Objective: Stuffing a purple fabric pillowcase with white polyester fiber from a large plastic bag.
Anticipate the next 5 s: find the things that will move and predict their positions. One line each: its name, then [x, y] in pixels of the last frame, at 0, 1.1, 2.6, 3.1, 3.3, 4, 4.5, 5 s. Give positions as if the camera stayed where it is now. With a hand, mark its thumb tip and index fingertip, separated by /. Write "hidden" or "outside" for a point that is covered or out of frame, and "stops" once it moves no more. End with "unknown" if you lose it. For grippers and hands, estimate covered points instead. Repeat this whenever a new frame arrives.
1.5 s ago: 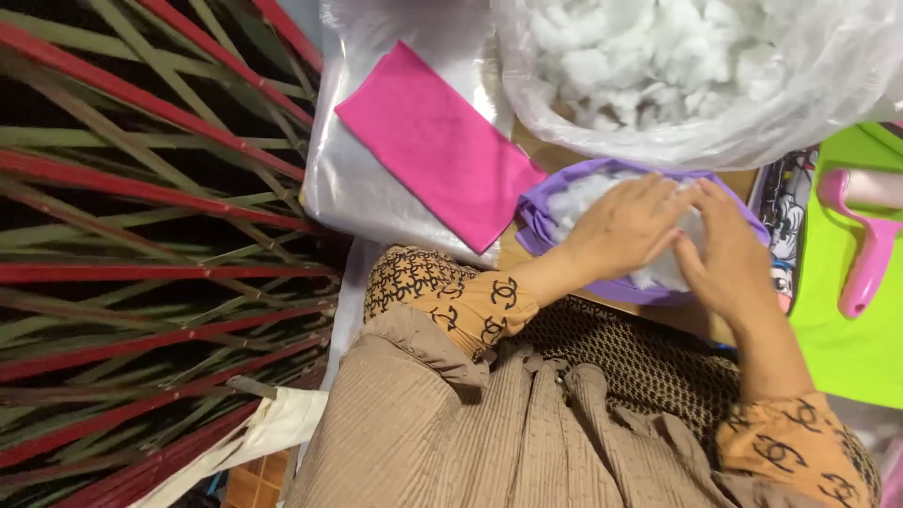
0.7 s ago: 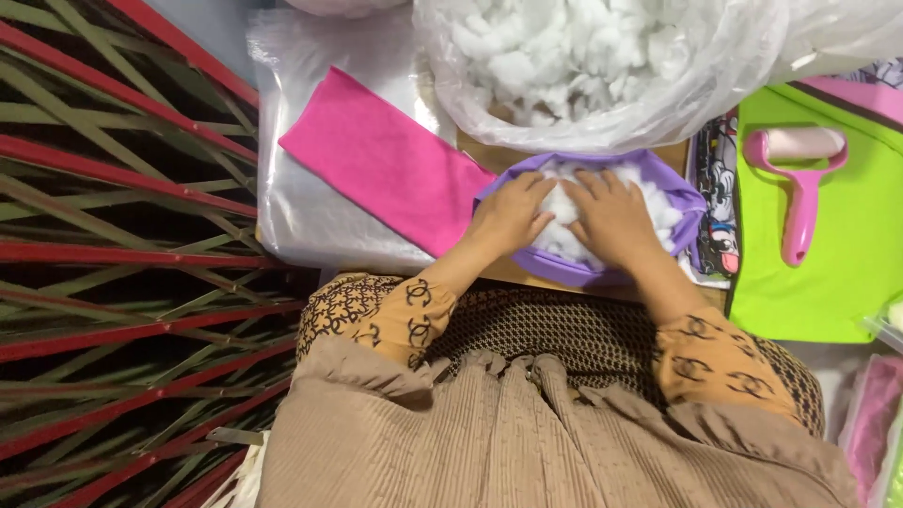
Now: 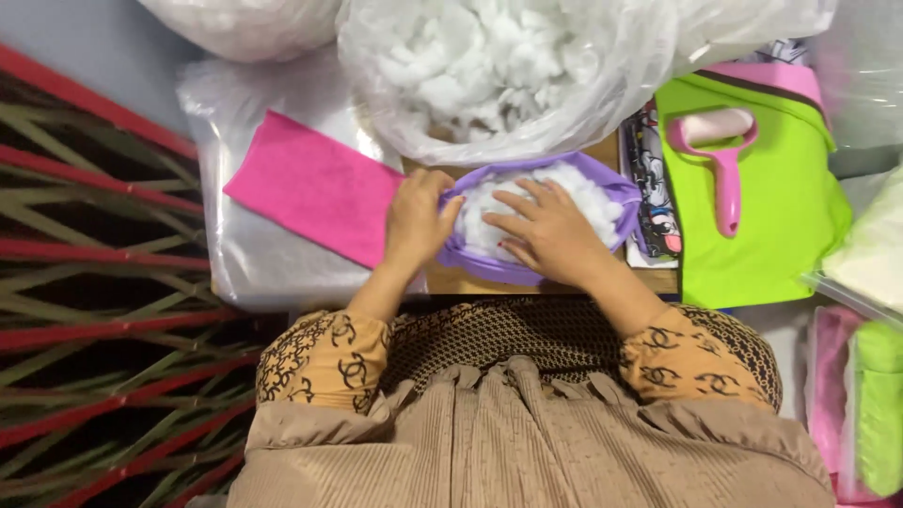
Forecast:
clump of white polyester fiber: hidden hidden hidden hidden hidden [543, 103] [529, 200] [535, 180]
left hand: [458, 203]/[451, 187] [576, 227]/[585, 196] [530, 233]/[521, 184] [501, 122]/[492, 74] [486, 87]/[488, 29] [532, 122]/[526, 53] [501, 225]/[503, 192] [491, 180]/[498, 163]
right hand: [505, 242]/[490, 219] [645, 183]/[647, 172] [538, 248]/[534, 178] [522, 137]/[512, 87] [505, 85]/[494, 17] [560, 112]/[549, 90] [547, 212]/[541, 169] [583, 179]/[571, 157]

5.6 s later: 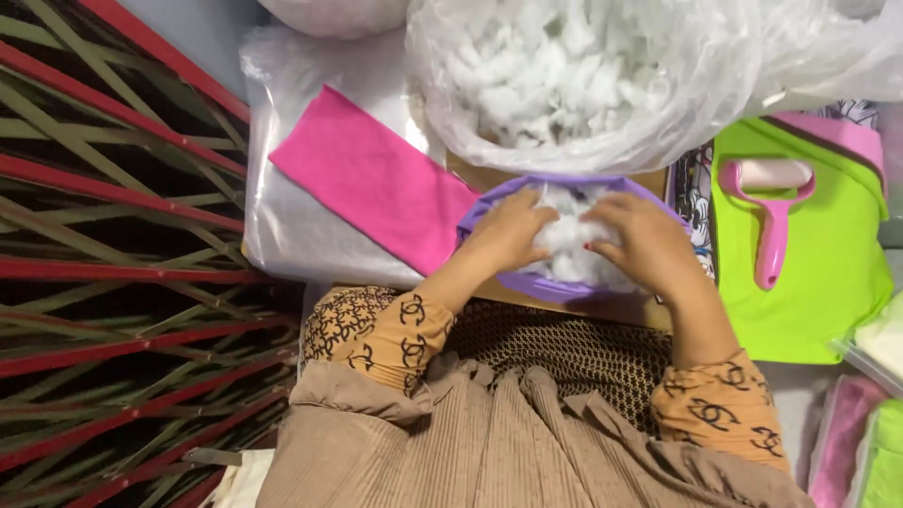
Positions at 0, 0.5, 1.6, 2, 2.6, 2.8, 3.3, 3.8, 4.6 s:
clump of white polyester fiber: [569, 226] [581, 222] [595, 219] hidden hidden hidden hidden hidden hidden
left hand: [548, 256]/[557, 218] [548, 251]/[573, 200] [522, 175]/[547, 146] [584, 266]/[596, 211] [584, 240]/[574, 198] [559, 263]/[574, 208] [604, 265]/[614, 203] [555, 257]/[560, 222] [570, 283]/[588, 214]
right hand: [592, 249]/[583, 221] [593, 264]/[592, 194] [620, 227]/[621, 206] [585, 251]/[577, 213] [602, 268]/[603, 203] [601, 272]/[575, 211] [629, 253]/[621, 210] [589, 249]/[579, 220] [593, 276]/[585, 198]

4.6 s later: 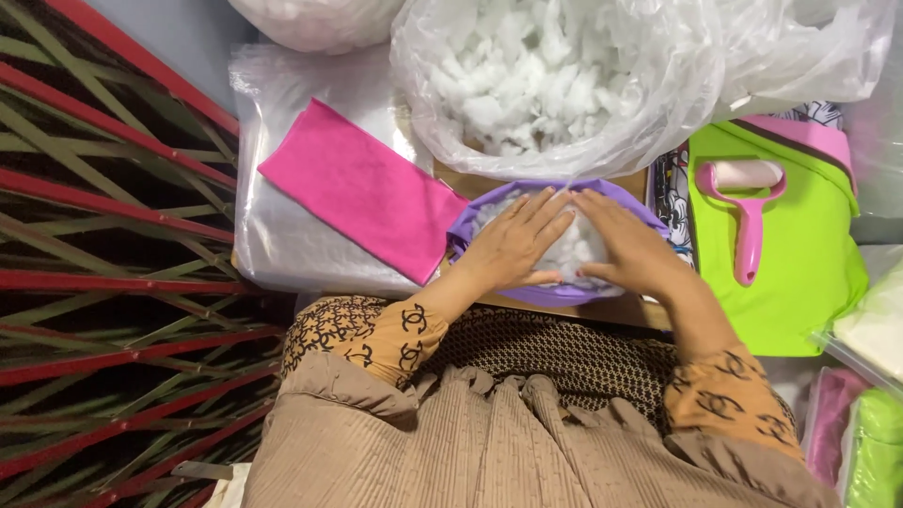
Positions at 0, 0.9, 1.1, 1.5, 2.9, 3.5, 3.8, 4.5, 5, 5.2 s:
clump of white polyester fiber: hidden hidden hidden hidden hidden [533, 110] [554, 96] [590, 146] [558, 199] [556, 189]
left hand: [556, 281]/[571, 213] [526, 267]/[525, 222] [497, 265]/[518, 226] [513, 211]/[512, 221] [567, 240]/[563, 210] [497, 141]/[497, 112] [518, 111]/[513, 90] [531, 159]/[563, 168] [545, 178]/[544, 161] [545, 194]/[542, 168]
right hand: [578, 273]/[568, 197] [548, 232]/[547, 195] [528, 239]/[543, 207] [538, 256]/[546, 225] [573, 235]/[566, 199] [572, 124]/[561, 97] [579, 92]/[573, 74] [599, 167]/[622, 147] [563, 232]/[547, 219] [588, 222]/[581, 206]

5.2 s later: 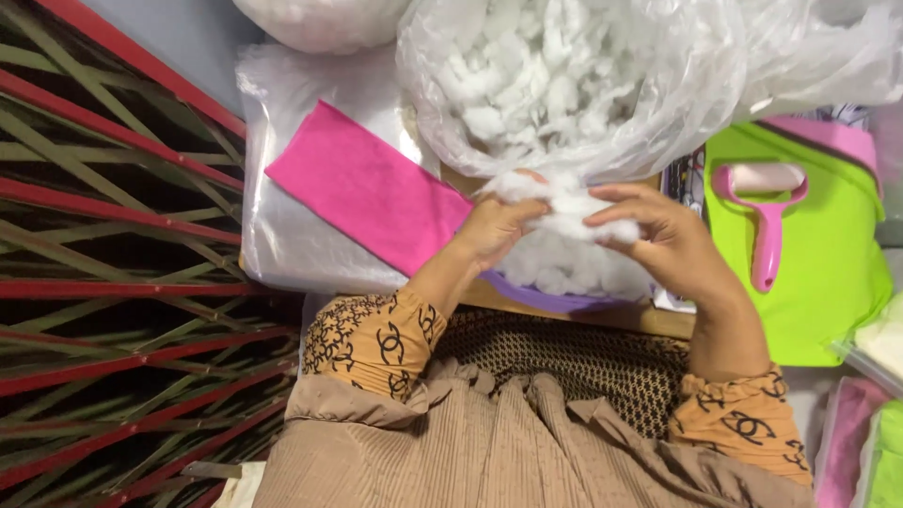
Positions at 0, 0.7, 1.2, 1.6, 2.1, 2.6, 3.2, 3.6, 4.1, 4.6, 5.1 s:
clump of white polyester fiber: [564, 203] [581, 222] [537, 214] [528, 203] [544, 214] [553, 207] hidden hidden hidden hidden hidden
left hand: [553, 207]/[550, 180] [531, 225]/[550, 209] [536, 220]/[537, 193] [511, 201]/[519, 177] [527, 226]/[541, 201] [534, 208]/[539, 174] [560, 287]/[570, 230] [558, 277]/[546, 233] [579, 251]/[575, 207] [563, 247]/[567, 218] [539, 237]/[533, 222]
right hand: [597, 240]/[589, 223] [651, 228]/[647, 210] [539, 289]/[537, 260] [611, 255]/[601, 244] [608, 261]/[607, 226] [597, 229]/[583, 219] [578, 270]/[568, 232] [576, 264]/[561, 226] [594, 260]/[584, 225] [630, 226]/[624, 214] [549, 264]/[539, 222]

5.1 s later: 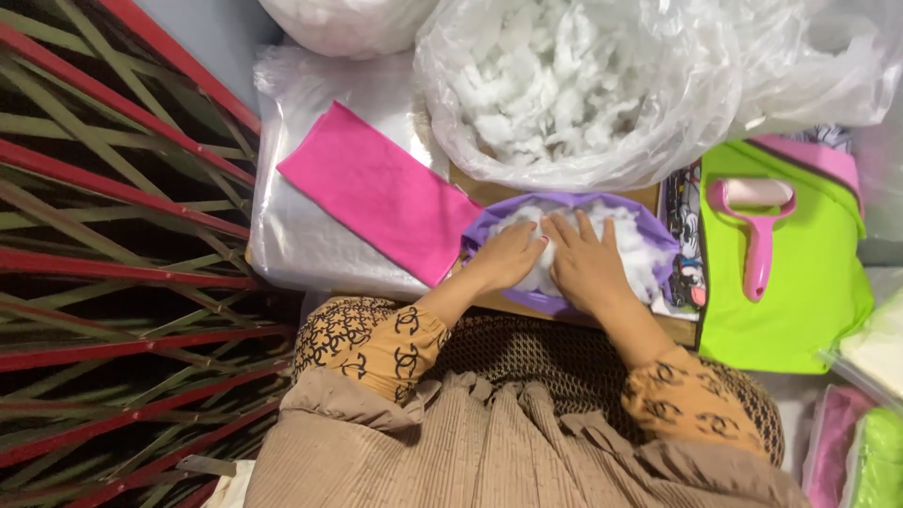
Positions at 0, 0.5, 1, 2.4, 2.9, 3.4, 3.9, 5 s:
purple fabric pillowcase: [569, 254] [570, 254] [570, 251] [568, 249] [572, 248] [584, 249] [597, 254] [585, 231]
left hand: [545, 236]/[538, 224] [566, 266]/[583, 226] [557, 254]/[559, 222] [532, 273]/[554, 219] [483, 224]/[487, 233] [509, 213]/[497, 218] [519, 242]/[518, 229] [470, 212]/[497, 183]
right hand: [554, 264]/[545, 223] [572, 263]/[577, 218] [585, 266]/[575, 221] [571, 281]/[559, 226] [661, 248]/[665, 256] [676, 211]/[656, 219] [642, 259]/[645, 218] [694, 252]/[683, 203]

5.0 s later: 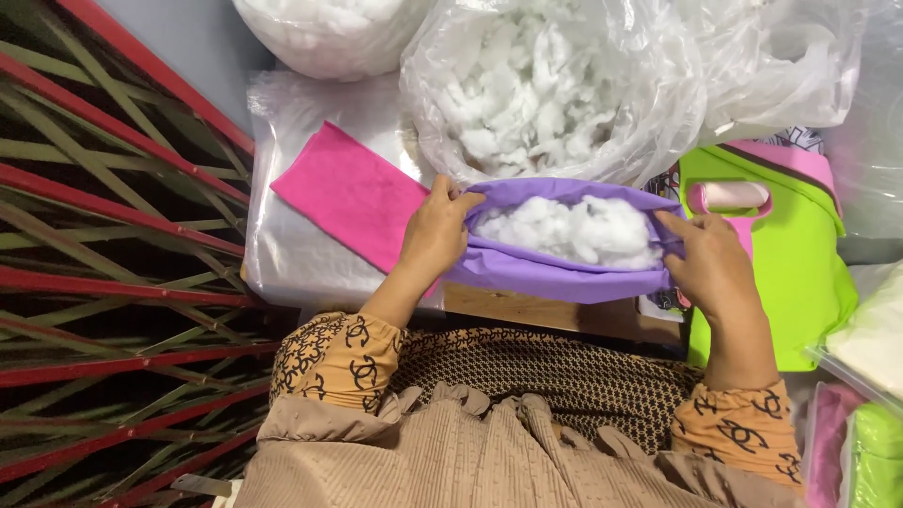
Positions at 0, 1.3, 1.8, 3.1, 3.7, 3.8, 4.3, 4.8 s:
purple fabric pillowcase: [567, 240] [548, 263] [543, 260] [544, 262] stops
left hand: [457, 226]/[482, 197] [516, 274]/[520, 257] [519, 259]/[527, 225] [553, 280]/[555, 226] [552, 213]/[546, 172] [550, 176]/[541, 134] [503, 153]/[502, 144] [527, 133]/[531, 95]
right hand: [673, 257]/[661, 210] [574, 259]/[572, 220] [547, 274]/[541, 234] [553, 284]/[557, 233] [573, 204]/[571, 178] [567, 169]/[565, 135] [548, 158]/[545, 137] [587, 106]/[575, 87]

